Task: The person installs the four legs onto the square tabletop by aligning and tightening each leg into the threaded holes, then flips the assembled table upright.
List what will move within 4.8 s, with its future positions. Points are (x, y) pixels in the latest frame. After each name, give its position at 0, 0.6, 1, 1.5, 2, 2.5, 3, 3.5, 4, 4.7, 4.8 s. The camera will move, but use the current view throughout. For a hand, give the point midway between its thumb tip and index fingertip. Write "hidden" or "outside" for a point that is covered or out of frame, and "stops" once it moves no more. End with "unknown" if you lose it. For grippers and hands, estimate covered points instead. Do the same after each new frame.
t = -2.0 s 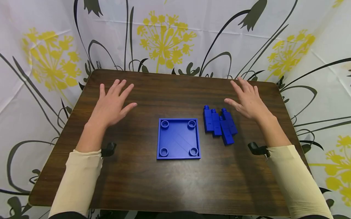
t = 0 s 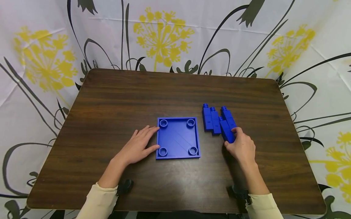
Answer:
blue square table leg: (227, 131) (233, 127) (228, 119) (192, 116) (173, 113) (166, 115) stops
right hand: (222, 135) (228, 126) (222, 117) (186, 112) (165, 109) (157, 111) (155, 111) stops

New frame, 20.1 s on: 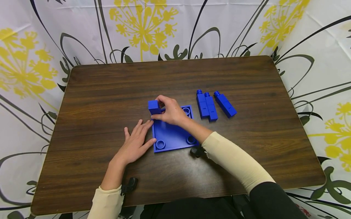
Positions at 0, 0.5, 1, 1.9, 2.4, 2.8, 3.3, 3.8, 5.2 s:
blue square table leg: (225, 105) (225, 105) (225, 105) (225, 105) (225, 105) (225, 105) (225, 103) (225, 103) (226, 93)
right hand: (147, 111) (148, 111) (148, 112) (148, 112) (168, 106) (212, 100) (218, 105) (219, 107) (218, 90)

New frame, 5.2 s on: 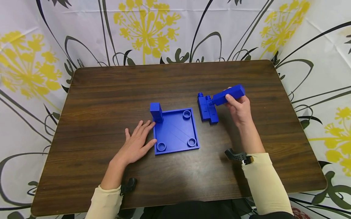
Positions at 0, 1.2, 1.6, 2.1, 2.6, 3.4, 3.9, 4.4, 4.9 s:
blue square table leg: (227, 96) (189, 106) stops
right hand: (219, 93) (179, 105) (178, 107) (179, 107) (180, 105) (179, 108) stops

